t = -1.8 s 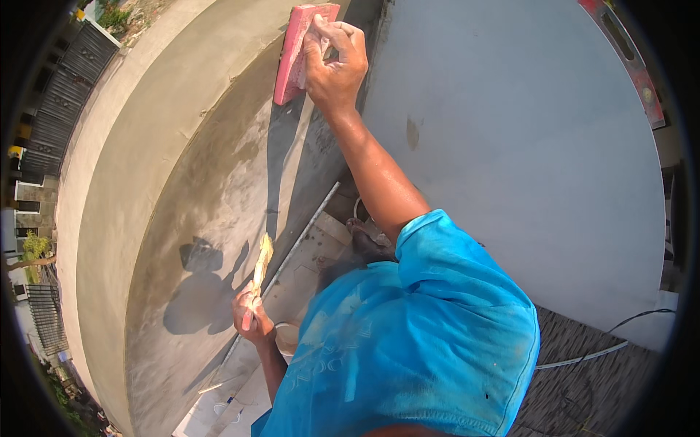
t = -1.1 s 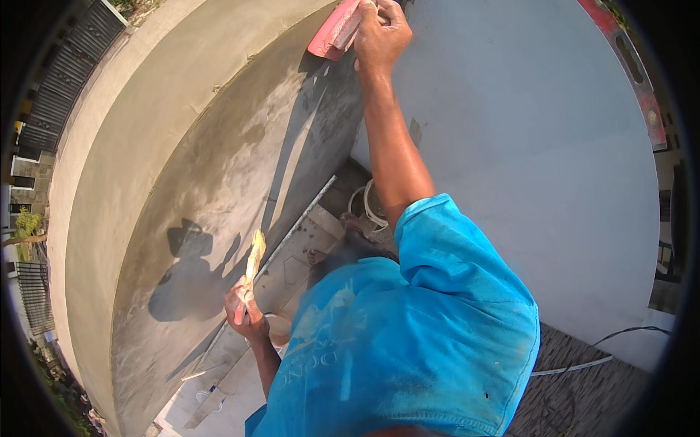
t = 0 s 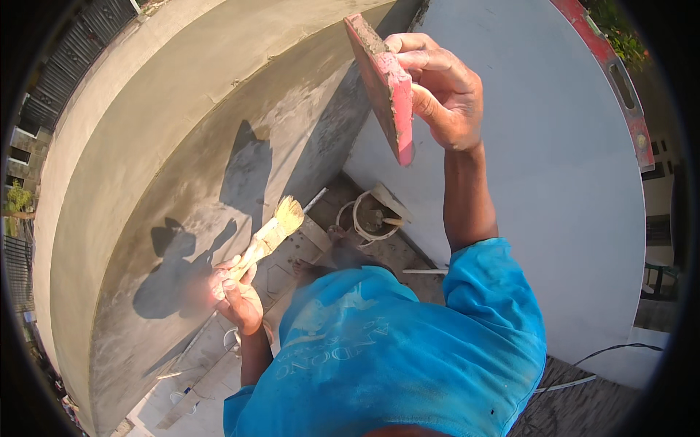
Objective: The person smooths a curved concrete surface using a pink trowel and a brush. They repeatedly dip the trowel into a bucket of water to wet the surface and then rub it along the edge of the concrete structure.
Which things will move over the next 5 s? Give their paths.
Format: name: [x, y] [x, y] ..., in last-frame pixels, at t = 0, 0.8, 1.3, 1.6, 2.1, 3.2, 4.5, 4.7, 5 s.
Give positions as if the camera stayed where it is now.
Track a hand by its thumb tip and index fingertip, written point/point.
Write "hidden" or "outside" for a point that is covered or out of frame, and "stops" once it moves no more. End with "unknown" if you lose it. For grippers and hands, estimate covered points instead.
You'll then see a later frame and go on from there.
pink float trowel: [383, 87] [305, 44] [421, 14] [132, 204] [426, 7] [395, 11] [278, 148] [319, 157] [324, 160]
wooden-handled paintbrush: [262, 243] [256, 250] [255, 253] [239, 264] [249, 260] [242, 263] stops
right hand: [384, 90]/[375, 62] [289, 33]/[266, 32] outside [112, 143]/[111, 132] outside [420, 5]/[426, 5] [295, 135]/[310, 124] [334, 141]/[336, 125] [345, 148]/[347, 131]

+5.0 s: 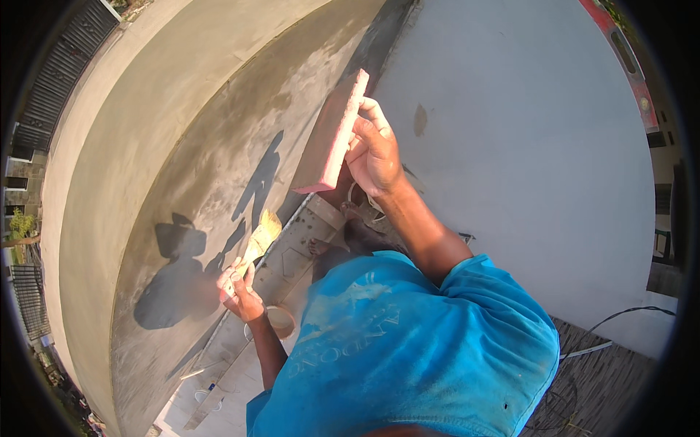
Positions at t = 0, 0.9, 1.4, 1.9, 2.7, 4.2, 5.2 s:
pink float trowel: [331, 133] [329, 184] [248, 71] [267, 65] [234, 190] [203, 228] [316, 10]
wooden-handled paintbrush: [254, 249] [320, 199] [260, 273] [242, 284] stops
left hand: [234, 274]/[229, 267] [319, 269]/[308, 262] [259, 302]/[253, 297] [238, 309]/[232, 304] stops
right hand: [353, 118]/[352, 102] [339, 157]/[330, 137] [273, 54]/[302, 32] [294, 50]/[317, 41] [247, 168]/[266, 139] [225, 228]/[209, 204] [323, 38]/[300, 21]

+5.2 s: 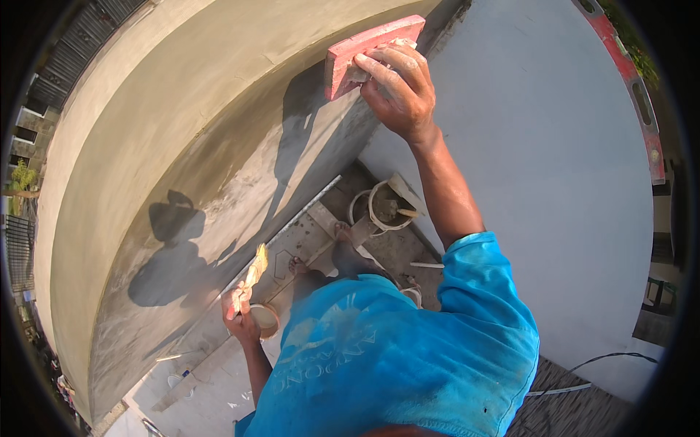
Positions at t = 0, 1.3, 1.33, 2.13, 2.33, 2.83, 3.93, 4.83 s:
pink float trowel: [370, 52] [354, 54] [345, 64] [271, 149] [290, 183] [401, 83] [253, 133] [399, 43]
wooden-handled paintbrush: [252, 276] [243, 275] [245, 272] [245, 268] [248, 259] [263, 259] [257, 260] [257, 261]
left hand: [242, 295]/[239, 290] [233, 295]/[229, 288] [232, 293]/[228, 285] [232, 287]/[229, 280] [235, 280]/[231, 273] [253, 283]/[248, 276] [246, 282]/[242, 275] [247, 282]/[244, 277]
right hand: [369, 75]/[357, 61] [350, 83]/[345, 66] [345, 82]/[339, 65] [288, 162]/[286, 132] [303, 188]/[289, 159] [401, 100]/[411, 79] [262, 149]/[259, 135] [412, 38]/[421, 28]

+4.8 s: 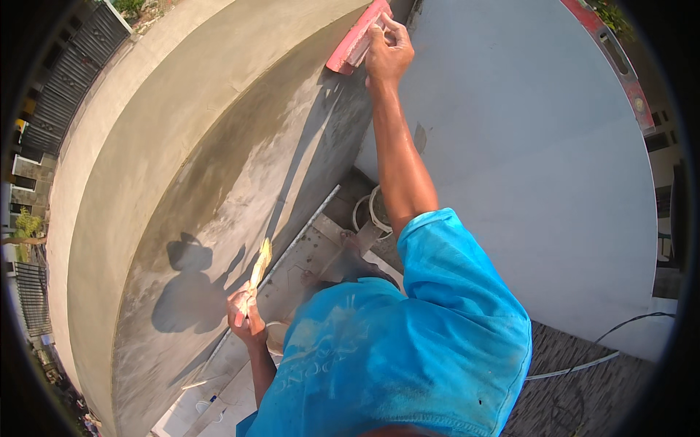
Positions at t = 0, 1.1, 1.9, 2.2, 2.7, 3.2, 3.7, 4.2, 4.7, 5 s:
pink float trowel: [358, 37] [299, 46] [127, 282] [398, 40] [259, 146] [289, 207] [396, 222] [398, 211] [396, 200] [387, 171]
wooden-handled paintbrush: [257, 275] [271, 268] [255, 290] [269, 270] [264, 282] [269, 276] [280, 293] [293, 302] [279, 310] [257, 313]
left hand: [250, 298]/[247, 293] [268, 296]/[262, 291] [265, 289]/[259, 283] [259, 293]/[254, 288] [255, 295]/[251, 289] [258, 290]/[255, 285] [276, 295]/[274, 295] [288, 300]/[284, 302] [274, 311]/[272, 312] [253, 311]/[254, 310]
right hand: [368, 29]/[376, 18] [301, 31]/[277, 29] [112, 242]/[103, 224] [423, 28]/[428, 28] [280, 135]/[296, 121] [295, 196]/[303, 187] [397, 215]/[400, 218] [385, 208]/[386, 207] [404, 193]/[397, 186] [404, 164]/[395, 144]

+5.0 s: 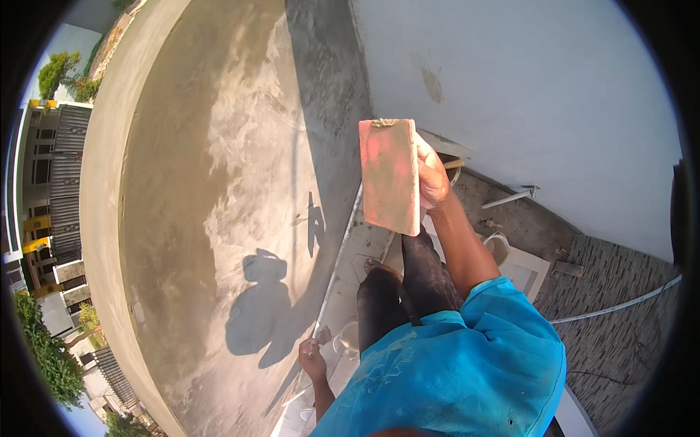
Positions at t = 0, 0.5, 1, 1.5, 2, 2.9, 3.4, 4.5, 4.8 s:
pink float trowel: [389, 175] [227, 40] [243, 32] [224, 78] [169, 205] [213, 75] [208, 75] [174, 207] [365, 200]
wooden-handled paintbrush: [318, 342] [347, 342] [349, 342] [350, 341] [344, 340] [320, 324] [313, 308] [313, 284] [310, 287]
left hand: [314, 342]/[315, 341] [339, 342]/[338, 342] [339, 342]/[340, 343] [340, 340]/[341, 340] [335, 340]/[337, 341] [317, 330]/[318, 328] [312, 321]/[310, 317] [315, 304]/[310, 301] [336, 326]/[322, 332]
right hand: [407, 159]/[387, 129] [252, 47]/[229, 2] [259, 37]/outside [251, 100]/[217, 62] [198, 224]/[169, 222] [217, 61]/[215, 32] [211, 56]/[214, 31] [192, 218]/[172, 203] [353, 176]/[329, 158]

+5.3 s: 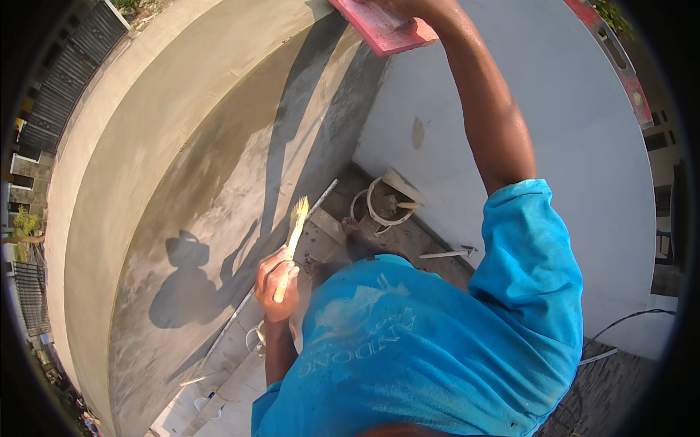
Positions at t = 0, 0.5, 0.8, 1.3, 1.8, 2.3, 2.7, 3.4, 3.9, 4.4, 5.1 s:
pink float trowel: [385, 24] [307, 3] [378, 3] outside [271, 103] outside [256, 69] [140, 222] outside [371, 39] [286, 85]
wooden-handled paintbrush: [292, 245] [280, 251] [281, 254] [279, 252] [282, 235] [342, 207] [319, 211] [289, 247] [286, 246] [285, 244] [277, 265]
left hand: [298, 266]/[290, 263] [279, 274]/[273, 270] [280, 275]/[275, 270] [277, 276]/[272, 270] [292, 249]/[280, 249] [338, 244]/[331, 239] [313, 240]/[307, 236] [299, 242]/[294, 235] [280, 268]/[277, 263] [278, 265]/[276, 259] [273, 281]/[270, 275]
right hand: outside outside outside outside [262, 83]/[243, 42] outside [241, 38]/[245, 24] [123, 176]/[118, 165] outside [394, 29]/[402, 29] [306, 73]/[327, 65]

